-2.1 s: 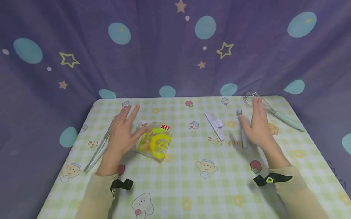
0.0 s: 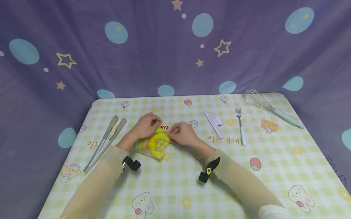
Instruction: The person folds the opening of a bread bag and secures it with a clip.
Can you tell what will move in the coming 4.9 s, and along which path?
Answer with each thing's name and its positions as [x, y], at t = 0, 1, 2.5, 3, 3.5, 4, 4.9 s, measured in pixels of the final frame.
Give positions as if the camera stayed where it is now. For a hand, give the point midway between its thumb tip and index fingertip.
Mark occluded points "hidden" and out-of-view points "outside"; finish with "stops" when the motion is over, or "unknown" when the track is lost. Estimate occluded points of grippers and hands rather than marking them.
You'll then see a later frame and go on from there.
right hand: [164, 134] [164, 133] [161, 136] [162, 135] [167, 134] [194, 112] [219, 117]

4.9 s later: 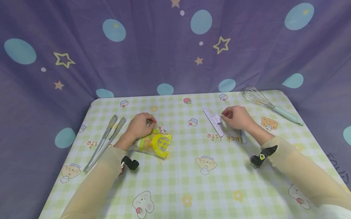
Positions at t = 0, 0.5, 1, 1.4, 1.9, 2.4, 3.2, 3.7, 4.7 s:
lavender bag clip: [214, 122] [214, 122] [215, 121] [215, 116] [207, 115] [201, 118] [193, 125] [188, 129] [182, 137]
right hand: [218, 116] [216, 121] [215, 117] [212, 112] [204, 112] [197, 114] [187, 120] [183, 123] [179, 131]

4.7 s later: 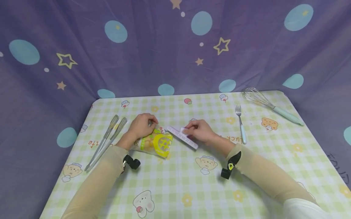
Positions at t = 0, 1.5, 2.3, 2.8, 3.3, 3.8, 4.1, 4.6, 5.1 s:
lavender bag clip: [183, 137] [177, 139] [177, 139] [177, 139] [177, 140] [176, 140] [176, 140] [176, 140] [173, 139]
left hand: [153, 124] [152, 124] [152, 121] [147, 120] [143, 126] [147, 136] stops
right hand: [180, 131] [174, 135] [174, 134] [174, 135] [174, 136] [174, 136] [174, 136] [173, 137] [171, 135]

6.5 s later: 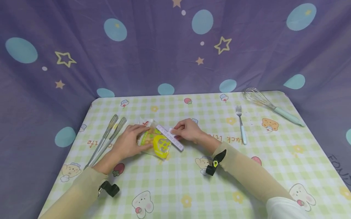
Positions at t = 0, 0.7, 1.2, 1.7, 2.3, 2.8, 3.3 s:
lavender bag clip: [170, 137] [166, 133] [165, 132] [164, 132] [163, 130] stops
right hand: [168, 132] [165, 129] [163, 127] [162, 127] [160, 125] stops

